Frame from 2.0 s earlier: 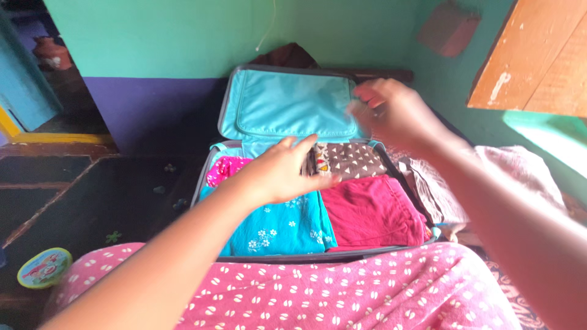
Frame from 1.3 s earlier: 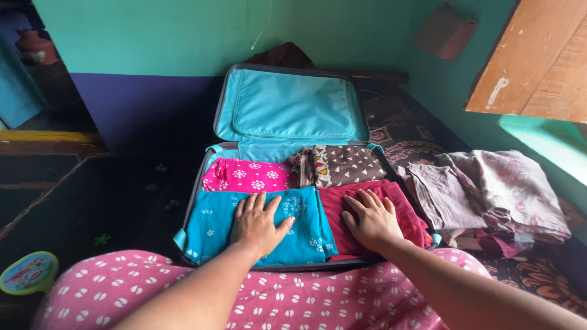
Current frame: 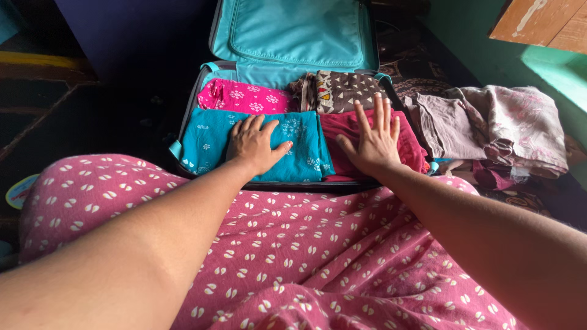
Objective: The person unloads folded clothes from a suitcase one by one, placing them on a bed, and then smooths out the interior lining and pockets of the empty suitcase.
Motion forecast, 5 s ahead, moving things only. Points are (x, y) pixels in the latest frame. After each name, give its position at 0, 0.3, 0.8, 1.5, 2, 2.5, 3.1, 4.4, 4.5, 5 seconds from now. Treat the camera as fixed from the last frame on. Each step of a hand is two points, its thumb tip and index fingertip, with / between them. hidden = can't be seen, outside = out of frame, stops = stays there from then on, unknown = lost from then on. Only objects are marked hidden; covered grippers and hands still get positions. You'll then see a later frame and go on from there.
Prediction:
teal floral folded garment: (257, 147) (257, 147) (257, 147) (276, 145) (271, 135) (271, 139) (269, 140) (321, 57) (337, 43) (334, 137)
left hand: (289, 145)/(275, 119) (300, 156)/(279, 120) (300, 146)/(292, 110) (280, 146)/(261, 118) (271, 136)/(259, 104) (275, 143)/(261, 114) (275, 144)/(261, 114) (322, 39)/outside (334, 9)/outside (305, 143)/(282, 145)
right hand: (339, 139)/(356, 104) (333, 149)/(342, 123) (335, 148)/(345, 126) (335, 149)/(345, 127) (336, 149)/(345, 127) (335, 150)/(345, 127) (333, 149)/(344, 127) (393, 100)/(365, 106) (414, 91)/(363, 101) (359, 127)/(343, 136)

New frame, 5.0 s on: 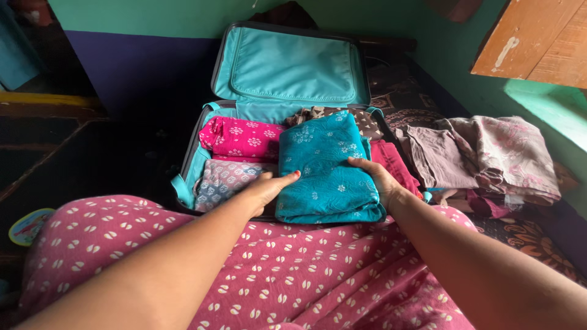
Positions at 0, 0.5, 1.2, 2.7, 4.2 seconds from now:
teal floral folded garment: (326, 170) (327, 147) (316, 147) (377, 106) (506, 137)
left hand: (300, 175)/(279, 177) (307, 151)/(303, 138) (298, 148)/(305, 156) (275, 175)/(254, 160) (269, 175)/(248, 162)
right hand: (351, 159)/(337, 167) (352, 144)/(341, 147) (347, 146)/(336, 149) (408, 115)/(400, 104) (503, 135)/(526, 129)

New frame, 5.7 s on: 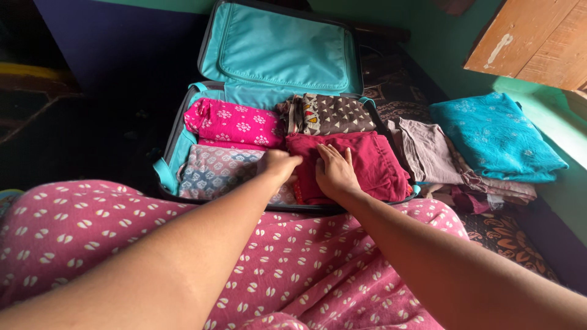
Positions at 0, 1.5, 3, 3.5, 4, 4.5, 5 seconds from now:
maroon folded garment: (349, 167) (334, 163) (314, 166) (366, 133) (446, 116) (436, 144) (441, 144)
left hand: (300, 160)/(290, 168) (291, 151)/(292, 146) (299, 159)/(283, 166) (302, 159)/(307, 159) (301, 163)/(308, 170) stops
right hand: (319, 161)/(319, 145) (290, 206)/(299, 141) (331, 168)/(322, 164) (390, 136)/(377, 137) (468, 108)/(459, 108) (456, 139)/(460, 124) (402, 139)/(407, 127)

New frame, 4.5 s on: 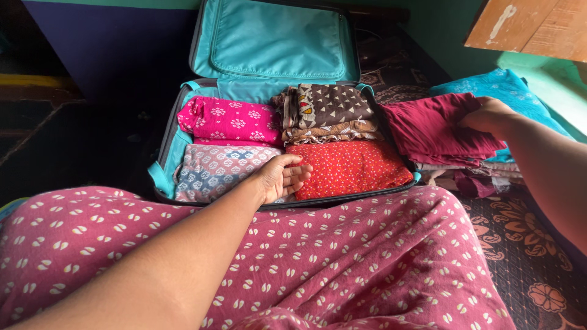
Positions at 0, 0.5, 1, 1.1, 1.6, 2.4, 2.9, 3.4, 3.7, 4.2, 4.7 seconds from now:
maroon folded garment: (438, 130) (439, 132) (417, 139) stops
dark brown triangle-print garment: (327, 105) (327, 105) (327, 105) (327, 105) (327, 105) (302, 126) (302, 157) (295, 160) (287, 148) (306, 144) (437, 73)
left hand: (298, 158)/(305, 165) (299, 159)/(307, 167) (300, 160)/(306, 166) (300, 161)/(307, 167) (298, 163)/(304, 165) (299, 159)/(300, 161) (284, 138)/(295, 152) (288, 155)/(293, 162) (277, 149)/(287, 153) (296, 152)/(298, 157) (296, 163)/(295, 157)
right hand: (459, 124)/(464, 108) (403, 127)/(408, 114) (361, 140)/(367, 114) (341, 143)/(345, 118) (325, 145)/(325, 134) (314, 133)/(311, 128) (319, 138)/(317, 141) (316, 151)/(312, 151) (338, 131)/(313, 144) (329, 141)/(322, 138) (449, 80)/(437, 69)

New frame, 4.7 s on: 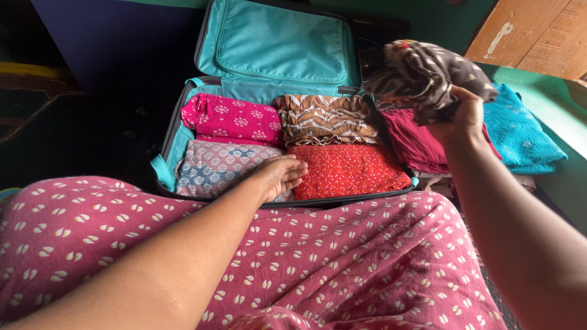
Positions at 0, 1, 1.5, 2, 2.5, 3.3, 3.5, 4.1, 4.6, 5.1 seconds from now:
dark brown triangle-print garment: (436, 80) (434, 118) (444, 123) stops
tan and white zigzag garment: (327, 119) (327, 119) (327, 119) (327, 119) (327, 119) (318, 117) (309, 97) (275, 137) (277, 141) (283, 89)
left hand: (297, 163)/(296, 157) (294, 164)/(296, 159) (295, 162)/(296, 158) (297, 167)/(299, 161) (299, 167)/(299, 162) (278, 150)/(283, 152) (269, 144)/(279, 150) (245, 133)/(274, 129) (228, 121)/(269, 120) (229, 101)/(249, 102)
right hand: (447, 87)/(436, 76) (458, 95)/(498, 64) (409, 118)/(427, 99) (310, 162)/(307, 145) (312, 155)/(316, 143) (323, 131)/(327, 123) (332, 105)/(336, 92) (278, 190)/(284, 165) (288, 174)/(293, 129) (311, 69)/(295, 75)

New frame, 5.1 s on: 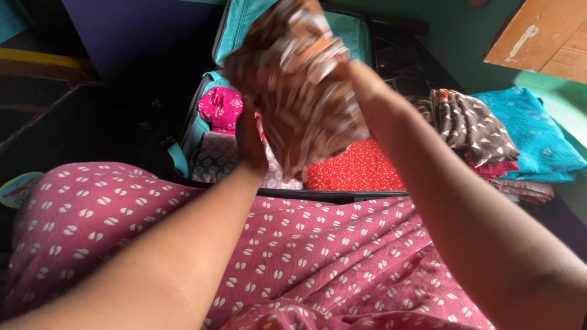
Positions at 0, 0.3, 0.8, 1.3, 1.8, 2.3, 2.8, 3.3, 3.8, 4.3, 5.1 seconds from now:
tan and white zigzag garment: (298, 87) (322, 123) (314, 157) (313, 161) (312, 160) (338, 137) (579, 173) (581, 292) (566, 270) stops
left hand: (244, 96)/(262, 98) (282, 112)/(249, 116) (279, 146)/(285, 150) (275, 148)/(290, 157) (276, 153)/(289, 159) (284, 139)/(297, 145) (289, 157)/(294, 162) (288, 159)/(294, 160) (287, 161)/(292, 163) (288, 167)/(292, 162) (289, 163)/(291, 156)
right hand: (328, 68)/(311, 74) (355, 116)/(341, 125) (344, 146)/(342, 158) (350, 152)/(340, 158) (346, 153)/(337, 159) (382, 111)/(369, 117) outside (555, 297)/(552, 298) (535, 171)/(537, 169) (307, 164)/(327, 134) (286, 173)/(336, 142)

